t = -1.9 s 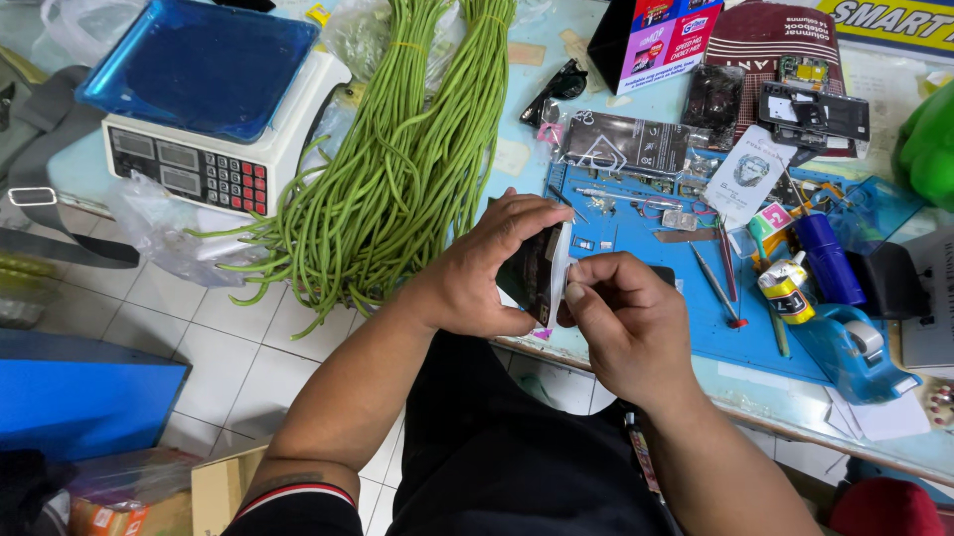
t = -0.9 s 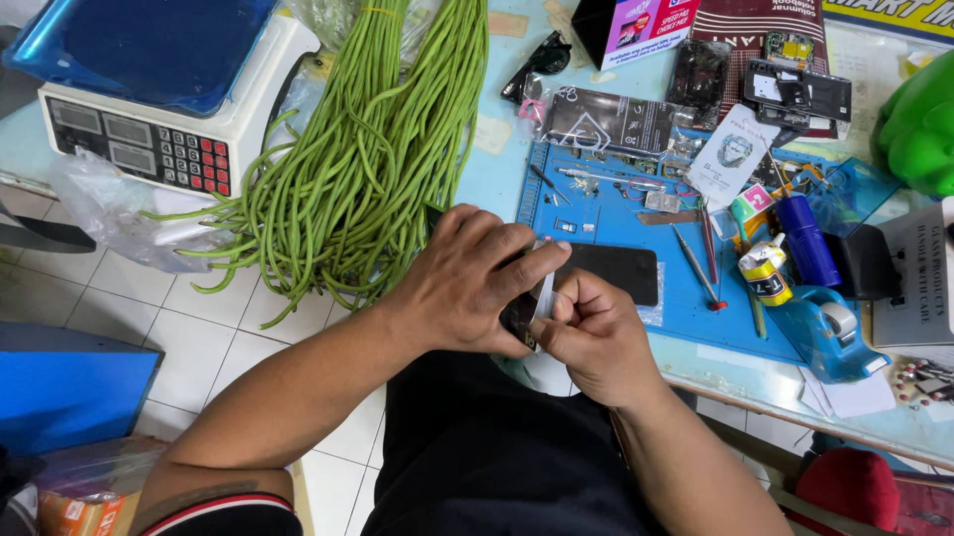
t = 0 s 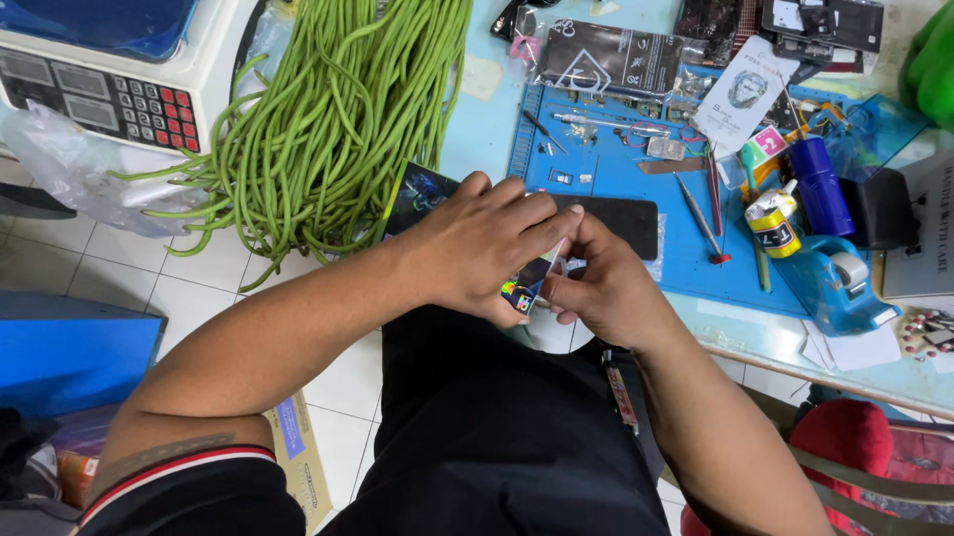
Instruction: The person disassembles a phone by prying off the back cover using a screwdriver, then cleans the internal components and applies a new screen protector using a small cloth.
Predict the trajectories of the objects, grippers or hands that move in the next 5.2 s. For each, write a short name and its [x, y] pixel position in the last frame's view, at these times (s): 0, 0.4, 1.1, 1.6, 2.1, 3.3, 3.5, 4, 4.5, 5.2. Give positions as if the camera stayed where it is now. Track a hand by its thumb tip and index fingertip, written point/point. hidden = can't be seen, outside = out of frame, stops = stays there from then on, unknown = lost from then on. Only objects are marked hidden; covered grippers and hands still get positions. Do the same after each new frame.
dark holographic screen protector box: [470, 241] [477, 245] [459, 233] [473, 233] [454, 274] [445, 235] [433, 235] [422, 230] [429, 224] [477, 251]
clear plastic case: [549, 268] [551, 272] [543, 254] hidden hidden [500, 222] [510, 220] [528, 227] [537, 234] [518, 251]
flat metal pry blade: [671, 165] [671, 165] [671, 165] [671, 165] [671, 165] [688, 129] [691, 123] [562, 256] [634, 255] [728, 254]
left hand: [507, 321]/[572, 211] [508, 333]/[581, 221] [507, 309]/[548, 181] [506, 320]/[551, 188] [505, 360]/[542, 234] [513, 296]/[484, 143] [517, 289]/[493, 148] [512, 286]/[513, 151] [504, 293]/[531, 154] [499, 324]/[499, 136]
right hand: [541, 286]/[540, 243] [538, 304]/[521, 273] [532, 305]/[535, 262] [533, 342]/[528, 281] [522, 355]/[524, 337] [676, 147]/[673, 133] [713, 115]/[703, 123] [555, 259]/[548, 238] [541, 278]/[542, 269] [709, 250]/[716, 244]

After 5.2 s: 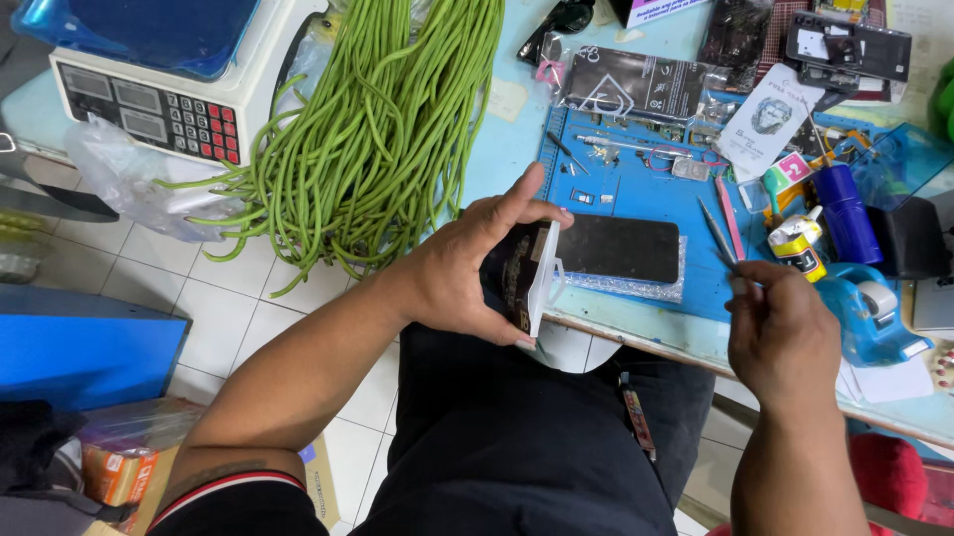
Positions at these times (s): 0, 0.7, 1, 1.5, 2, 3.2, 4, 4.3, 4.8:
dark holographic screen protector box: [514, 275] [529, 284] [532, 277] [528, 264] [532, 303] [325, 129] stops
clear plastic case: [547, 275] [563, 288] [575, 293] [589, 315] [599, 332] [567, 298] [552, 297] [547, 312] [533, 325]
flat metal pry blade: [753, 286] [592, 301] [613, 267] [731, 279] [749, 280] stops
left hand: [525, 345]/[535, 169] [531, 356]/[571, 204] [535, 358]/[585, 210] [539, 352]/[593, 215] [515, 363]/[575, 251] [552, 325]/[601, 252] [562, 355]/[511, 229] [561, 364]/[514, 245] [470, 326]/[536, 284]
right hand: [734, 282]/[741, 276] [631, 347]/[597, 306] [651, 295]/[632, 269] [722, 294]/[733, 283] [643, 341]/[642, 364] [644, 306]/[650, 245] [583, 306]/[588, 265] [570, 318]/[576, 276] [601, 310]/[589, 302]

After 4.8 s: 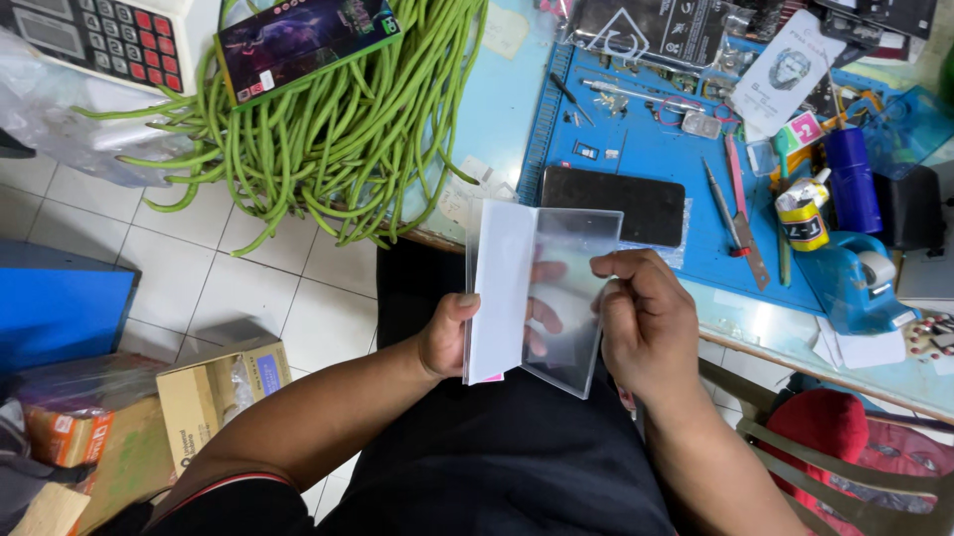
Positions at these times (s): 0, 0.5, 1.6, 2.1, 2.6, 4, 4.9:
dark holographic screen protector box: [309, 42] [309, 42] [309, 42] [309, 42] [309, 42] [309, 42] outside
clear plastic case: [540, 298] [549, 305] [553, 315] [548, 318] [543, 326] [467, 248] outside
white paper sleeve: [501, 290] [527, 289] [550, 324] [548, 336] [604, 343] [767, 326] [837, 358]
black backing film with shield logo: hidden hidden [575, 278] [565, 298] hidden hidden [903, 395]
left hand: [473, 298]/[542, 252] [527, 341]/[530, 241] [510, 369]/[519, 262] [510, 363]/[520, 259] [520, 359]/[518, 260] [467, 311]/[439, 170] [403, 19]/outside
right hand: [614, 285]/[602, 275] [547, 304]/[547, 283] [550, 337]/[549, 313] [549, 360]/[548, 343] [607, 353]/[613, 344] [756, 310]/[767, 304] [844, 364]/[857, 358]

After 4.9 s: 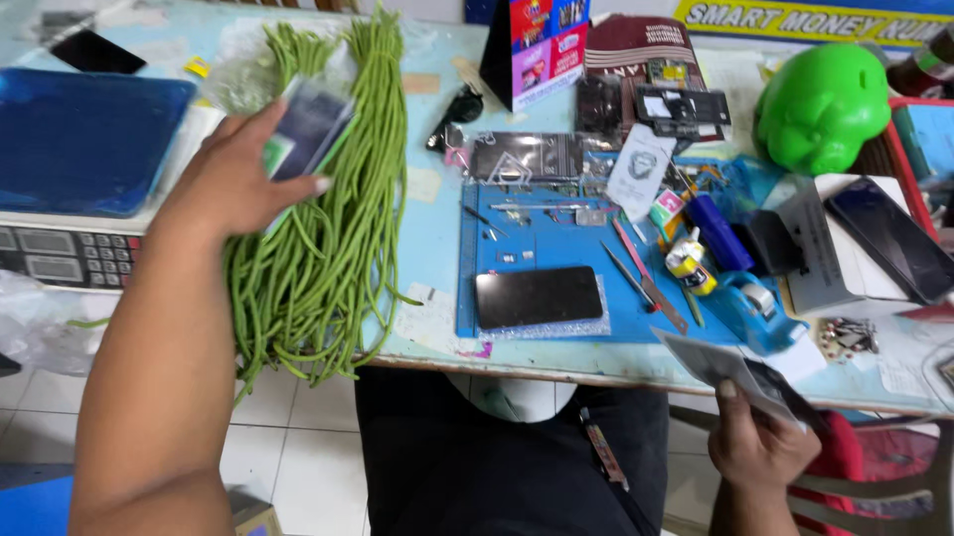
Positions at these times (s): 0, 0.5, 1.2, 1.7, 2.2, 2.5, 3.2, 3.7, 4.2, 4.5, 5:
dark holographic screen protector box: [306, 141] [367, 146] [450, 152] stops
clear plastic case: [303, 134] [364, 139] [436, 145] stops
white paper sleeve: [723, 375] [641, 323] [585, 423] [464, 390] [379, 388] [383, 396] [375, 399] [387, 389] stops
black backing film with shield logo: [778, 393] [644, 306] [594, 358] [432, 314] [366, 320] [378, 337] [378, 347] [388, 337] stops
thin transparent screen film: hidden hidden hidden hidden hidden hidden [484, 301] [465, 303] [473, 306] [485, 307] [522, 302]
right hand: [729, 378]/[737, 371] [636, 347]/[637, 337] [594, 430]/[580, 407] [537, 477]/[518, 441] [492, 339]/[488, 325] [471, 323]/[475, 304] [473, 289]/[467, 281] [479, 287]/[471, 284] [494, 293]/[494, 292] [505, 292]/[505, 291] [543, 278]/[544, 277]

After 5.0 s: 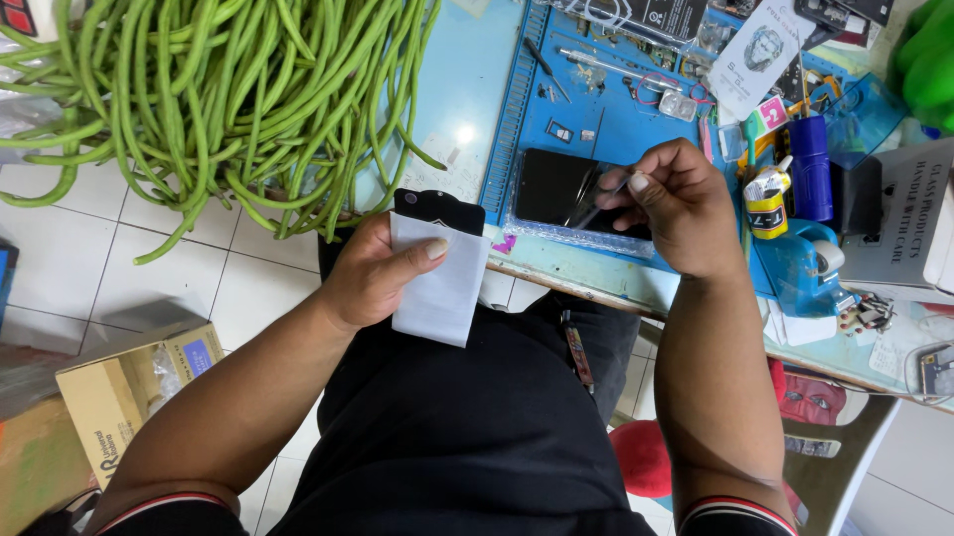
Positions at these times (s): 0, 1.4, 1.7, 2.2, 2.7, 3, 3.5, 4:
white paper sleeve: [438, 278] [440, 277] [440, 274] [481, 300] [506, 328] outside outside outside
black backing film with shield logo: [438, 210] [451, 204] [453, 200] [509, 217] [821, 242] [807, 269] [774, 309] [734, 277]
clear glass screen protector: hidden hidden hidden hidden [797, 235] [770, 260] [717, 295] [685, 265]
thin transparent screen film: [599, 198] [742, 231] [790, 244] hidden hidden hidden hidden hidden
left hand: [439, 248]/[460, 232] [438, 245]/[457, 235] [440, 242]/[458, 237] [504, 258]/[517, 236] [527, 299]/[527, 270] outside [733, 217]/[752, 191] [664, 210]/[668, 216]
right hand: [638, 174]/[641, 174] [813, 220]/[800, 221] [882, 210]/[880, 205] [797, 189]/[810, 155] [886, 240]/[864, 217] [898, 219]/[878, 211] [795, 306]/[757, 236] [639, 317]/[761, 238]

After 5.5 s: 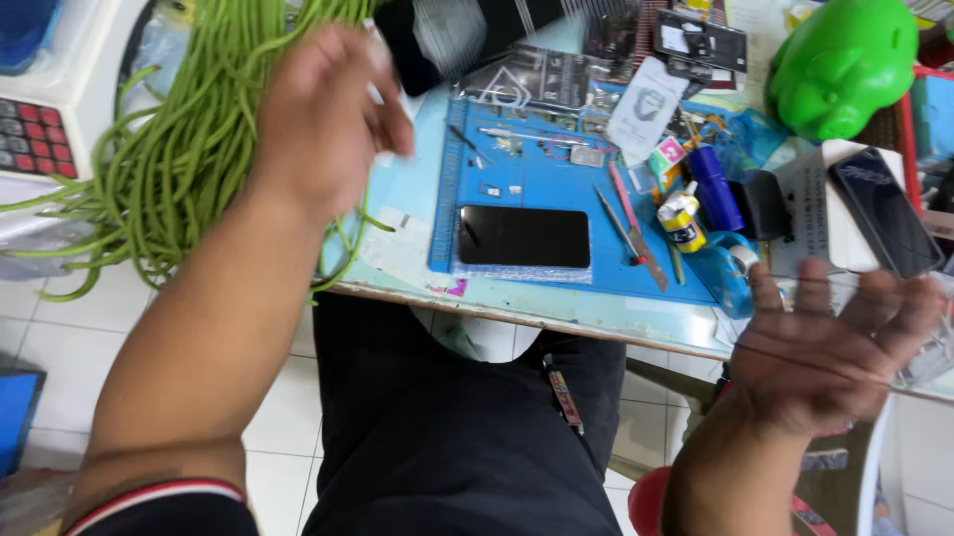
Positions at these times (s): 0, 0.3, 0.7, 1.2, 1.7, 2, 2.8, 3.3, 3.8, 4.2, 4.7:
black backing film with shield logo: [484, 30] [359, 38] [359, 38] hidden hidden hidden hidden hidden hidden hidden hidden
clear glass screen protector: [820, 354] [612, 259] [530, 258] [500, 236] [508, 234] [498, 224] stops
left hand: [376, 77]/[381, 84] [317, 44]/[309, 28] [482, 307]/[530, 199] [453, 283]/[456, 179] [441, 267]/[426, 206] [444, 264]/[429, 228] [442, 258]/[435, 230] [443, 259]/[435, 217] stops
right hand: [813, 369]/[862, 281] [595, 301]/[630, 224] [541, 296]/[557, 211] [558, 280]/[554, 216] [565, 268]/[559, 223] [557, 267]/[548, 223] [549, 272]/[541, 229] stops

